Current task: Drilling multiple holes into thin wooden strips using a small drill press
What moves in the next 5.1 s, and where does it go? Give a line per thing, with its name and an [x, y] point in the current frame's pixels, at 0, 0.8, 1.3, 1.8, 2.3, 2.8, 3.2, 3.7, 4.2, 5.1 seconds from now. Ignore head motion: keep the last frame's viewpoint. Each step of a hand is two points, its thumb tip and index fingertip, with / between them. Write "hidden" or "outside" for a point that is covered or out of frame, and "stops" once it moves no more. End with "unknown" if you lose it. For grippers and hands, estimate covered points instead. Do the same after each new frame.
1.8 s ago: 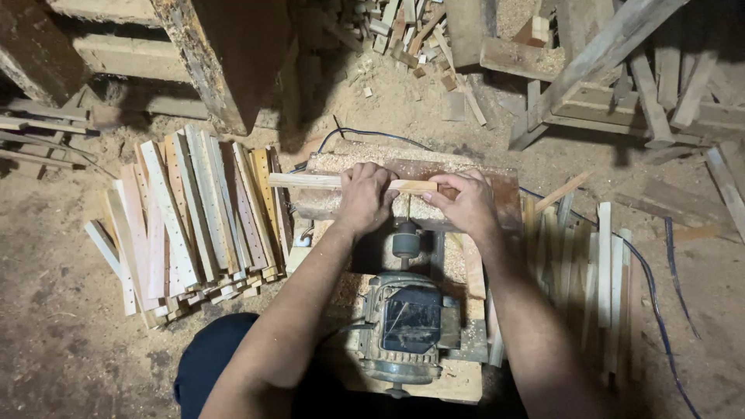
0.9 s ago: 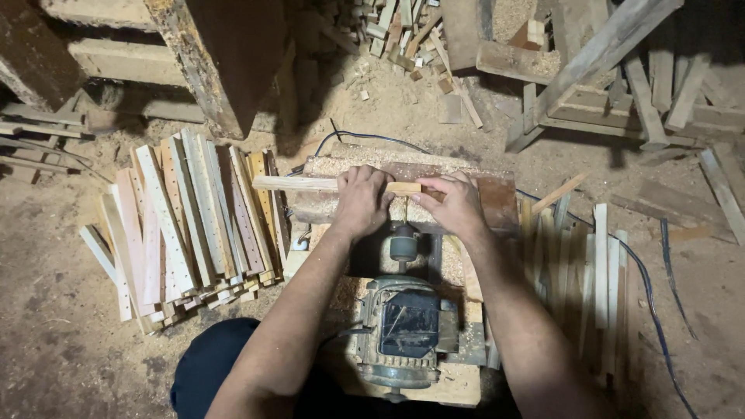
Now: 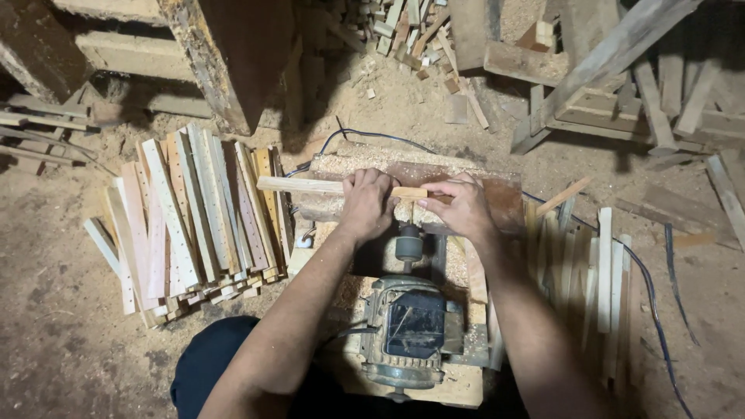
pale wooden strip with orange end: [342, 189] [465, 188] [486, 189] [485, 193] [478, 191] [476, 195] [467, 191] [464, 193] [458, 191] [448, 195]
right hand: [422, 205]/[426, 188] [449, 197]/[453, 183] [434, 197]/[447, 185] [435, 198]/[450, 189] [441, 198]/[455, 187] [442, 201]/[456, 191] [449, 197]/[465, 186] [441, 199]/[457, 191] [441, 199]/[458, 188] [436, 201]/[450, 192]

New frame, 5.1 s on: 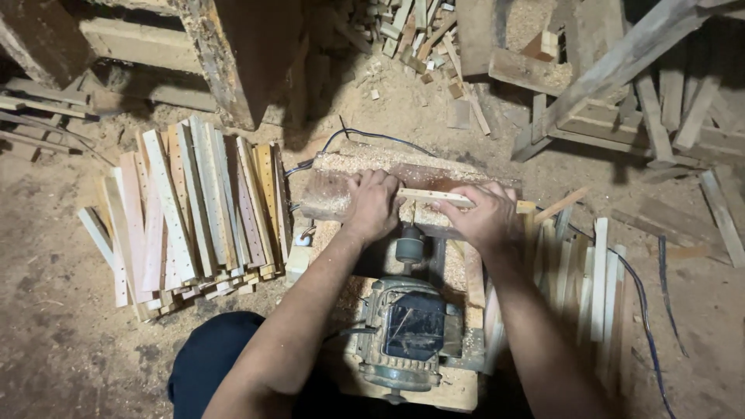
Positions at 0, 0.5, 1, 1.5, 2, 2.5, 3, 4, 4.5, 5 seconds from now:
pale wooden strip with orange end: [449, 198] [438, 194] [432, 196] [418, 192] [416, 195] [403, 189] [400, 192] [385, 189] [374, 186] [374, 186]

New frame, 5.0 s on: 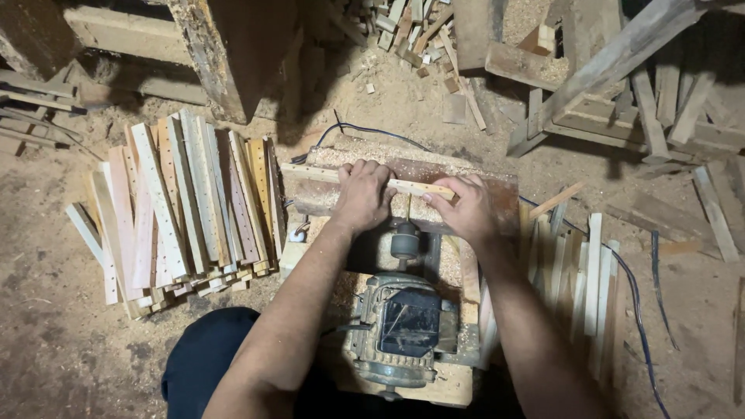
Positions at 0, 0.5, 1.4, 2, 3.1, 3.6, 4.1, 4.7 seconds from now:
pale wooden strip with orange end: [368, 182] [360, 180] [353, 180] [341, 178] [274, 193] [147, 200] [149, 201] hidden
left hand: [395, 193]/[388, 184] [390, 191]/[383, 183] [393, 194]/[387, 186] [395, 193]/[385, 185] [262, 205]/[261, 199] [150, 195]/[152, 198] [137, 214]/[103, 213] [118, 220]/[107, 199]
right hand: [427, 197]/[434, 190] [429, 196]/[437, 184] [426, 198]/[433, 188] [425, 197]/[427, 187] [384, 195]/[385, 179] [160, 250]/[160, 237] [147, 246]/[166, 208] [152, 245]/[161, 232]

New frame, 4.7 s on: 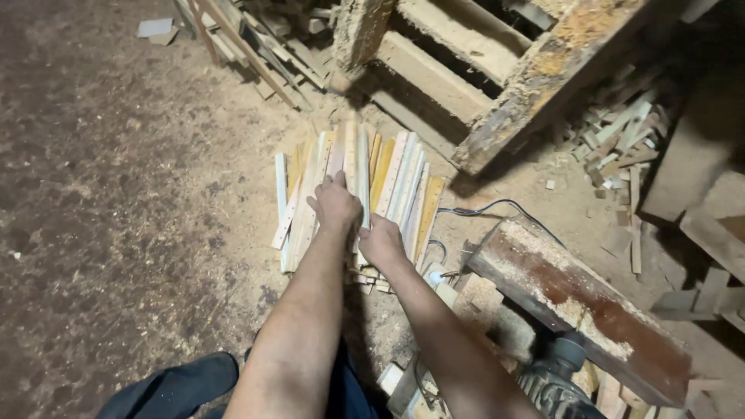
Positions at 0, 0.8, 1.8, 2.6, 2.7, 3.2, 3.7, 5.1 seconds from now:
yellow wooden strip: hidden hidden outside [723, 390] [694, 367] [673, 357] [680, 359] [671, 352]
left hand: [347, 198]/[344, 177] [612, 294]/[609, 284] outside [649, 326]/[640, 339] [618, 307]/[608, 294] [576, 302]/[581, 290] [582, 306]/[584, 294] [580, 304]/[578, 293]
right hand: [363, 232]/[366, 222] [586, 304]/[586, 281] outside [677, 374]/[689, 355] [652, 351]/[663, 335] [616, 334]/[635, 318] [621, 332]/[640, 324] [633, 339]/[653, 333]

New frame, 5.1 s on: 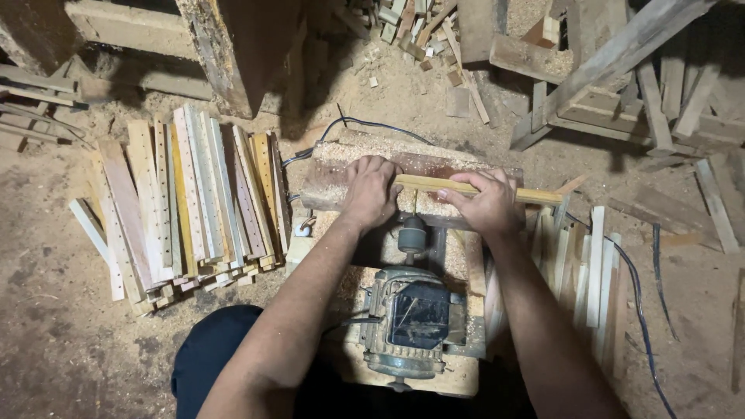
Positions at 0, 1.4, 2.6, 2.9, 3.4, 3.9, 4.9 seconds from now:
yellow wooden strip: [478, 189] [454, 182] [433, 182] [432, 182] [424, 178] [419, 180] [404, 178]
right hand: [440, 196]/[454, 182] [449, 194]/[462, 174] [451, 194]/[465, 180] [449, 194]/[462, 179] [453, 192]/[468, 172] [453, 193]/[464, 180] [440, 194]/[450, 181]

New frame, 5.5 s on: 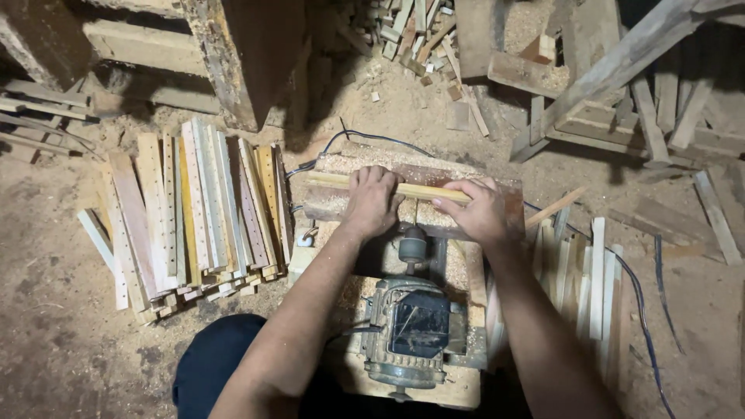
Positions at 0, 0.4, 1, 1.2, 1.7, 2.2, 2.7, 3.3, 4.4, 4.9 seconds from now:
yellow wooden strip: [391, 187] [391, 188] [376, 186] [377, 187] [373, 185] [362, 184] [355, 181] [349, 184] [464, 192] [491, 196]
left hand: [403, 200]/[397, 187] [403, 198]/[396, 187] [403, 200]/[399, 185] [403, 199]/[397, 187] [400, 196]/[395, 186] [404, 197]/[398, 187] [398, 195]/[394, 184] [403, 199]/[397, 189] [382, 191]/[380, 183] [406, 199]/[407, 189]
right hand: [435, 204]/[445, 190] [436, 205]/[446, 191] [434, 205]/[442, 190] [436, 205]/[443, 191] [443, 202]/[450, 185] [433, 204]/[440, 190] [437, 202]/[441, 188] [431, 202]/[432, 188] [456, 200]/[458, 189] [440, 202]/[456, 193]

